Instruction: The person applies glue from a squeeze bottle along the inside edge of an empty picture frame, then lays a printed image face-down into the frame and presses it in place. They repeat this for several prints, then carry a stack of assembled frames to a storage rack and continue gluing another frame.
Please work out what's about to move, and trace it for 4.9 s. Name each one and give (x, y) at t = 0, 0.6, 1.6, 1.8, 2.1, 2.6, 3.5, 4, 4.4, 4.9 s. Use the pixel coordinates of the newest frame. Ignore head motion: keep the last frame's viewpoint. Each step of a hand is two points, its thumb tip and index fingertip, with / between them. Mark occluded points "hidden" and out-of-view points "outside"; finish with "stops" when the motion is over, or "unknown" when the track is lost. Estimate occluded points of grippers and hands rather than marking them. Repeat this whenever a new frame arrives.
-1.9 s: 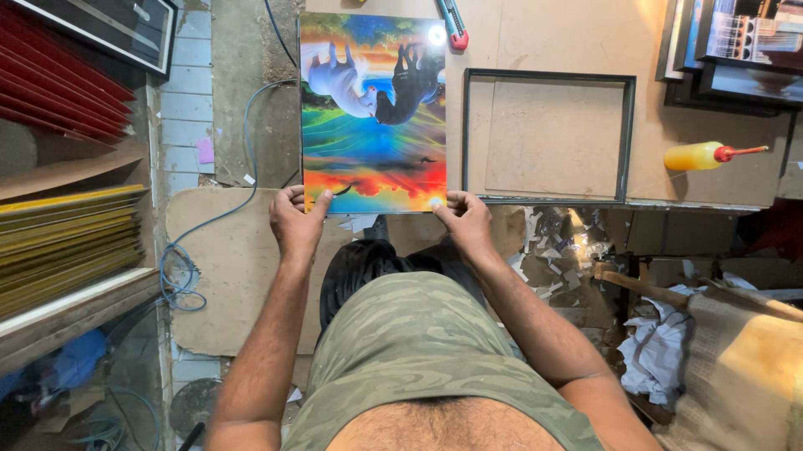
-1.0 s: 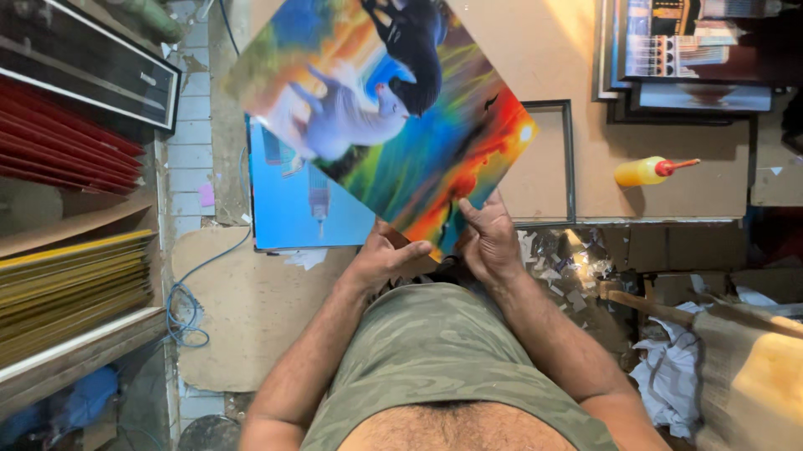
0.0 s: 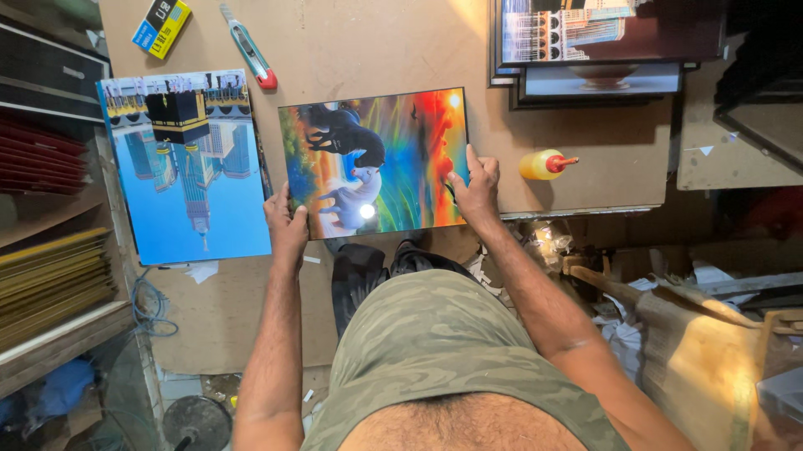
colorful print of two horses: (375, 163) (381, 162) (376, 142) (377, 142) (378, 142) (374, 145) (375, 142) (375, 143) (375, 154) (376, 133)
black picture frame: (375, 164) (381, 162) (374, 143) (375, 143) (377, 143) (372, 146) (373, 142) (374, 143) (374, 155) (376, 134)
left hand: (302, 207)/(287, 176) (314, 201)/(290, 169) (300, 140)/(281, 109) (302, 105)/(284, 80) (296, 94)/(288, 82) (309, 92)/(291, 57) (316, 191)/(287, 157) (309, 195)/(274, 180) (279, 191)/(292, 186) (292, 195)/(303, 189)
right hand: (448, 173)/(468, 138) (448, 177)/(473, 142) (457, 182)/(466, 160) (458, 181)/(469, 155) (459, 181)/(469, 156) (450, 187)/(462, 175) (446, 188)/(459, 168) (443, 199)/(457, 193) (438, 233)/(458, 202) (443, 217)/(465, 171)

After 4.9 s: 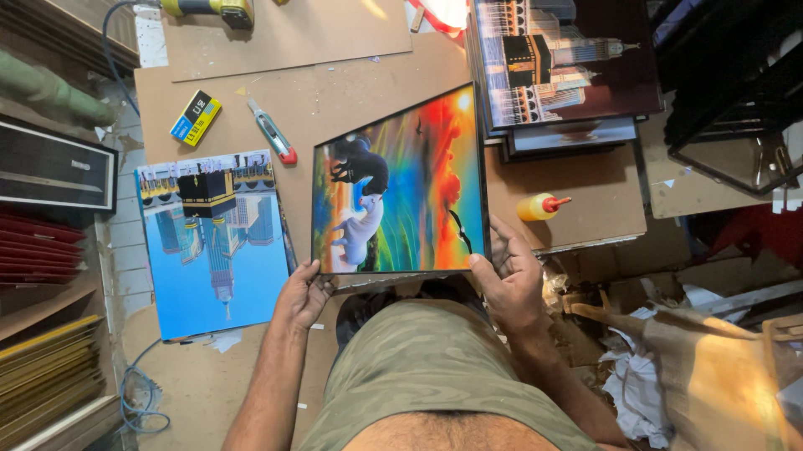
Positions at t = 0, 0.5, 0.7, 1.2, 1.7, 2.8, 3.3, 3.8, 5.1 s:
colorful print of two horses: (395, 194) (565, 22) (571, 16) (569, 61) (570, 56) (574, 65) stops
black picture frame: (395, 194) (565, 22) (571, 16) (569, 61) (570, 56) (574, 65) stops
black picture frame: hidden hidden hidden hidden hidden outside outside (794, 164) (382, 208)
yellow glue bottle with red nozzle: (538, 207) (538, 207) (538, 207) (538, 207) (538, 207) (538, 207) (538, 207) (538, 207) (501, 212)
left hand: (317, 257)/(326, 250) (511, 189)/(499, 183) (550, 167)/(538, 159) (519, 156)/(510, 148) (517, 135)/(510, 119) (475, 141)/(454, 141) (433, 172)/(420, 168) (481, 165)/(499, 152) (317, 239)/(300, 211)
right hand: (472, 256)/(484, 216) (647, 153)/(682, 94) (637, 149)/(657, 105) (657, 116)/(648, 90) (645, 116)/(646, 93) (763, 86)/(802, 81) (762, 118)/(768, 118) (613, 245)/(627, 232) (476, 218)/(500, 197)

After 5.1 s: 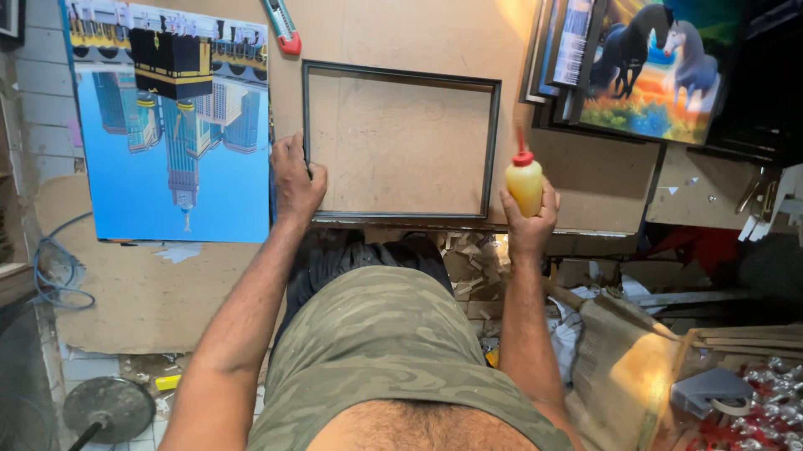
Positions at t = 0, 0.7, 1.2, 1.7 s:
black picture frame: (399, 143) (383, 135) (384, 133) (394, 138)
yellow glue bottle with red nozzle: (523, 182) (367, 74) (348, 73) (514, 100)
left hand: (313, 160)/(300, 120) (306, 148)/(286, 113) (302, 150)/(285, 113) (309, 152)/(295, 116)
right hand: (503, 184)/(535, 167) (338, 80)/(367, 37) (315, 72)/(337, 41) (493, 95)/(524, 78)

